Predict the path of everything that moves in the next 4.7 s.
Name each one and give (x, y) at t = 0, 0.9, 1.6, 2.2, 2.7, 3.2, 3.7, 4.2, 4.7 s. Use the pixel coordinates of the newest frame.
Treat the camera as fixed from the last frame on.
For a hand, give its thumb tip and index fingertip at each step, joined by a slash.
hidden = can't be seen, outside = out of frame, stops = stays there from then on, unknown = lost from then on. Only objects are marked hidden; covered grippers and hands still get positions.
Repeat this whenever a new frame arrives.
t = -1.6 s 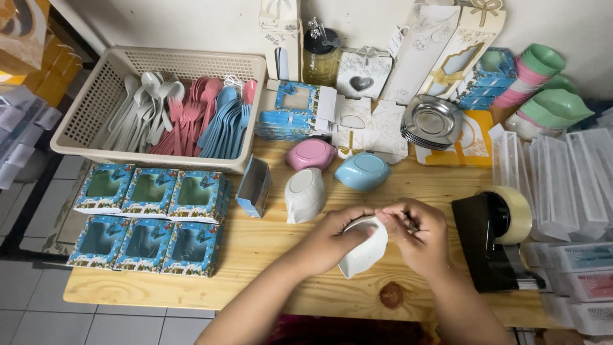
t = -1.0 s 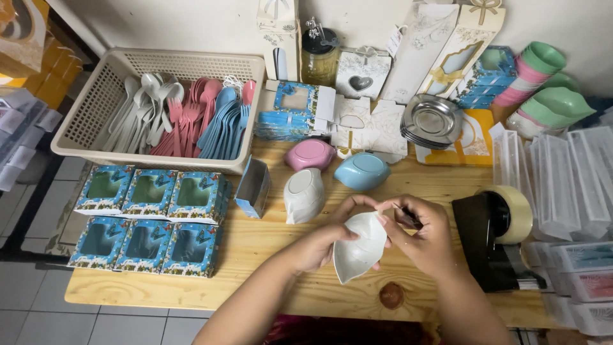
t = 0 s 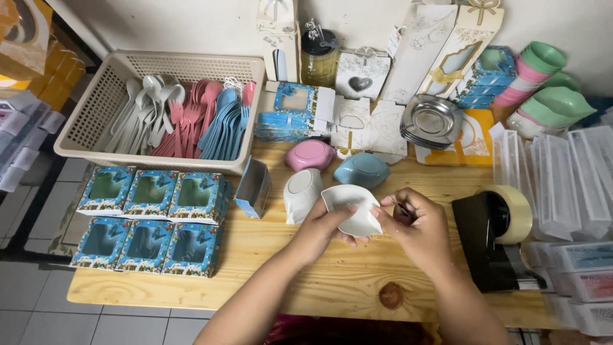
white leaf-shaped dish: (351, 211) (339, 203) (346, 208) (361, 228) (361, 229) (367, 238) (370, 245) (378, 267) (352, 234)
small black thread snips: (403, 211) (379, 219) (387, 217) (399, 213) (402, 213) (404, 213) (404, 213) (400, 215) (394, 218)
left hand: (357, 209)/(362, 196) (350, 191)/(330, 170) (361, 201)/(346, 178) (385, 226)/(376, 191) (380, 231)/(377, 200) (374, 232)/(375, 205) (377, 237)/(380, 214) (390, 263)/(395, 245) (376, 220)/(380, 220)
right hand: (376, 212)/(382, 206) (366, 220)/(377, 189) (373, 218)/(391, 187) (385, 214)/(402, 180) (386, 217)/(399, 183) (391, 216)/(399, 177) (390, 217)/(397, 177) (385, 217)/(386, 181) (384, 224)/(379, 191)

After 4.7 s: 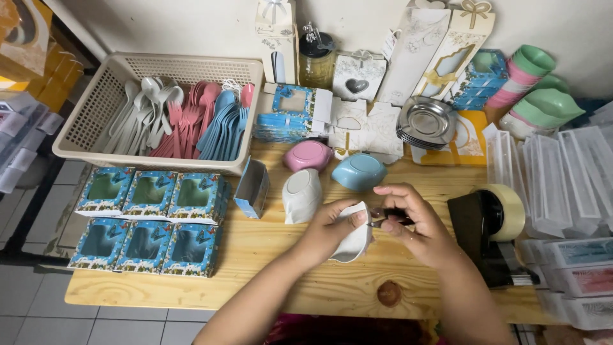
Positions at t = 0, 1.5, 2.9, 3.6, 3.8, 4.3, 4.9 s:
small black thread snips: (391, 217) (397, 216) (398, 212) (400, 219) (401, 217) (398, 210) (400, 203)
left hand: (373, 218)/(377, 218) (369, 217)/(368, 225) (377, 223)/(367, 234) (376, 213)/(372, 219) (374, 216)/(374, 217) (368, 206)/(369, 208) (373, 214)/(369, 222)
right hand: (381, 222)/(377, 190) (386, 216)/(392, 186) (383, 213)/(388, 189) (371, 243)/(375, 197) (371, 234)/(373, 211) (382, 211)/(379, 204) (384, 207)/(386, 185)

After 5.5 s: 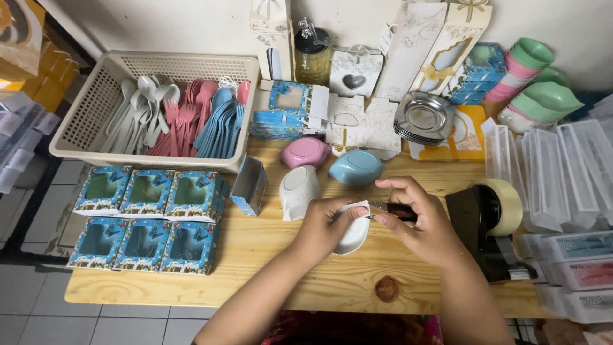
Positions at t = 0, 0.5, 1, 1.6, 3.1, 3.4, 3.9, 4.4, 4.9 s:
white leaf-shaped dish: (351, 228) (352, 228) (357, 216) (354, 216) (346, 218) (345, 218) (352, 226) stops
small black thread snips: (395, 212) (405, 209) (391, 211) (394, 206) (389, 207) (389, 208) (393, 200) (385, 208) (386, 211)
left hand: (370, 206)/(368, 212) (368, 208)/(367, 214) (350, 197)/(359, 194) (349, 196)/(357, 191) (362, 203)/(358, 197) (361, 202)/(356, 199) (374, 209)/(367, 204) (365, 203)/(359, 202) (367, 208)/(362, 205)
right hand: (378, 215)/(378, 186) (381, 229)/(383, 185) (370, 204)/(373, 199) (388, 201)/(382, 199) (380, 205)/(373, 183) (375, 210)/(374, 183) (379, 200)/(380, 176) (372, 210)/(374, 182) (377, 211)/(379, 182)

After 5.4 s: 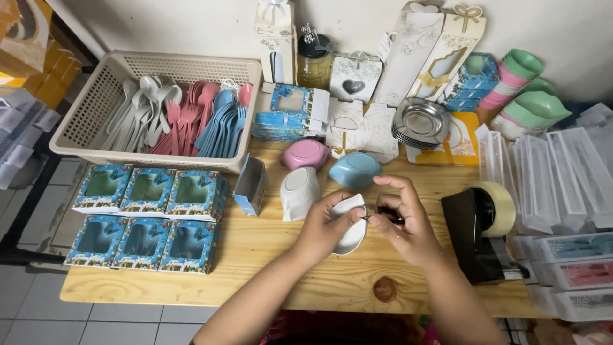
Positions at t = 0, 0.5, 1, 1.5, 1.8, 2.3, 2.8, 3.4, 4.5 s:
white leaf-shaped dish: (348, 224) (346, 223) (353, 230) (349, 228) (351, 230) (349, 228) (354, 218) (344, 208) (343, 203)
small black thread snips: (386, 214) (385, 215) (391, 209) (384, 219) (388, 190) (390, 226) (407, 221) (418, 250) (382, 220)
left hand: (367, 209)/(362, 208) (363, 207)/(358, 208) (369, 214)/(364, 212) (367, 211)/(362, 210) (369, 218)/(363, 219) (370, 216)/(365, 222) (344, 190)/(368, 197) (335, 219)/(354, 182) (363, 233)/(354, 175)
right hand: (373, 216)/(377, 183) (372, 218)/(378, 183) (376, 209)/(380, 176) (372, 222)/(374, 184) (389, 192)/(385, 171) (359, 240)/(363, 199) (378, 213)/(379, 216) (391, 230)/(390, 233) (371, 221)/(378, 196)

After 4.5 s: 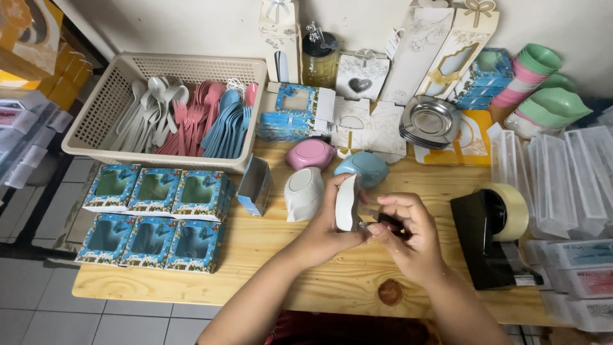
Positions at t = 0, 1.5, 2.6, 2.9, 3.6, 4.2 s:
white leaf-shaped dish: (347, 204) (356, 215) (352, 212) (353, 212) (355, 214) (359, 220)
small black thread snips: (386, 222) (393, 215) (387, 220) (387, 220) (394, 214) (398, 207)
left hand: (367, 236)/(358, 176) (362, 239)/(367, 193) (361, 241)/(367, 194) (361, 240)/(367, 194) (361, 239)/(370, 195) (360, 241)/(374, 197)
right hand: (374, 223)/(382, 198) (376, 214)/(396, 202) (372, 222)/(391, 202) (375, 220)/(398, 200) (382, 214)/(401, 197) (386, 208)/(406, 193)

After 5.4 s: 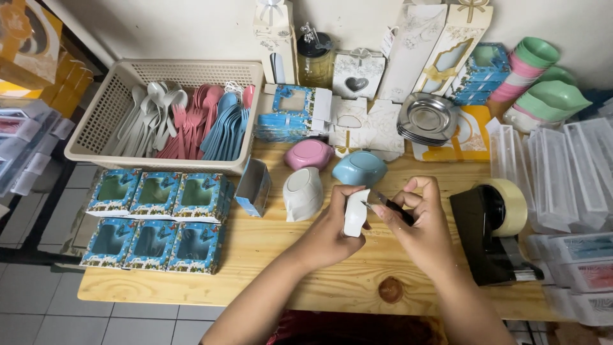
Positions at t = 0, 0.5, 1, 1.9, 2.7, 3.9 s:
left hand: (356, 235)/(363, 194) (357, 232)/(361, 189) (355, 228)/(355, 182) (357, 233)/(362, 190) (361, 239)/(368, 197) (363, 242)/(370, 200)

